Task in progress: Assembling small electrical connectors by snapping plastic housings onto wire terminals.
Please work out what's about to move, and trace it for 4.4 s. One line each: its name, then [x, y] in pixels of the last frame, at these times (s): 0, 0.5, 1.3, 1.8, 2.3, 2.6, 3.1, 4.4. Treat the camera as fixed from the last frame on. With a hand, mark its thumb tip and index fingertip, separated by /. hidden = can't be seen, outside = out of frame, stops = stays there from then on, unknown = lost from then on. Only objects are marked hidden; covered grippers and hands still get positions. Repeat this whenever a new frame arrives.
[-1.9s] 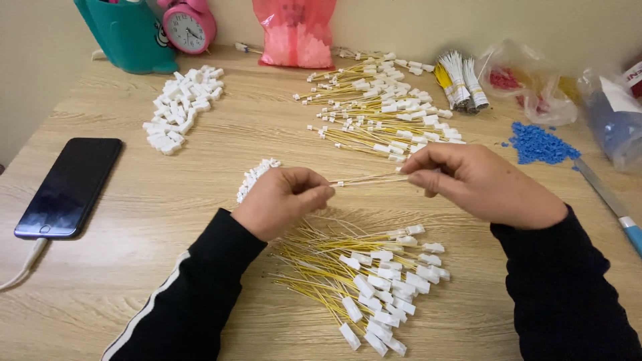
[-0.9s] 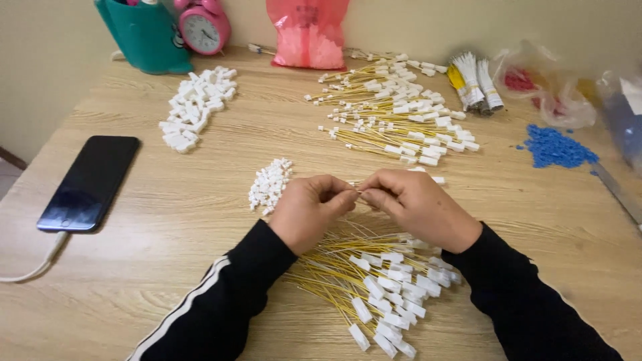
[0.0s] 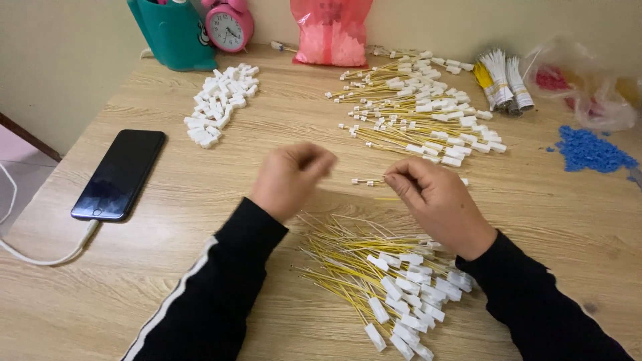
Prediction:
left hand: [333, 160]/[335, 157] [308, 170]/[306, 163] [366, 181]/[366, 172] [363, 176]/[370, 171] [363, 174]/[370, 176] [366, 175]/[371, 177] [367, 178]/[371, 181] [368, 177]/[367, 177]
right hand: [392, 174]/[386, 177] [385, 186]/[380, 188] [387, 183]/[383, 185] [389, 184]/[386, 190] [389, 183]/[386, 191] [390, 182]/[388, 191] [388, 185]/[388, 197] [390, 176]/[385, 191]

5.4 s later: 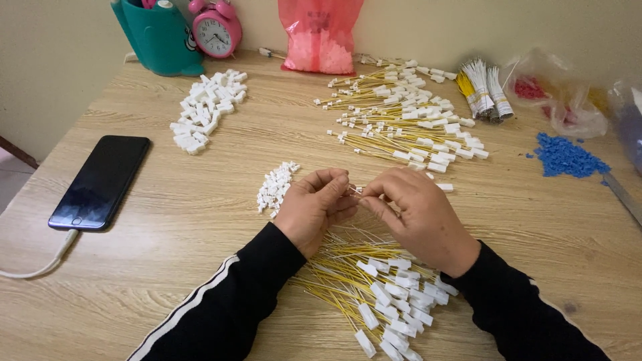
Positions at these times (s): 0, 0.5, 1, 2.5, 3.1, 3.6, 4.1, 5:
right hand: [363, 198]/[362, 202] [365, 197]/[365, 201] [372, 190]/[371, 198] [368, 191]/[372, 194] [369, 191]/[371, 195] [365, 191]/[367, 195] [367, 189]/[368, 190] [388, 190]/[386, 187]

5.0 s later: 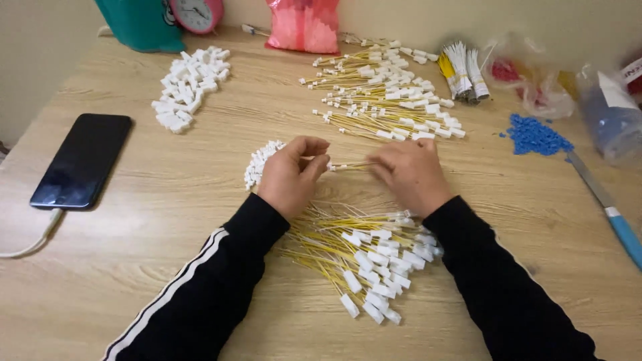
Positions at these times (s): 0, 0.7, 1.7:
yellow and white wire pair with white connector: [361, 166] [380, 173] [380, 173]
yellow and white wire pair with white connector: hidden [374, 217] [397, 183]
left hand: [327, 160]/[328, 146] [357, 229]/[354, 212] [354, 192]/[339, 148]
right hand: [371, 165]/[369, 163] [399, 222]/[405, 213] [433, 189]/[434, 179]

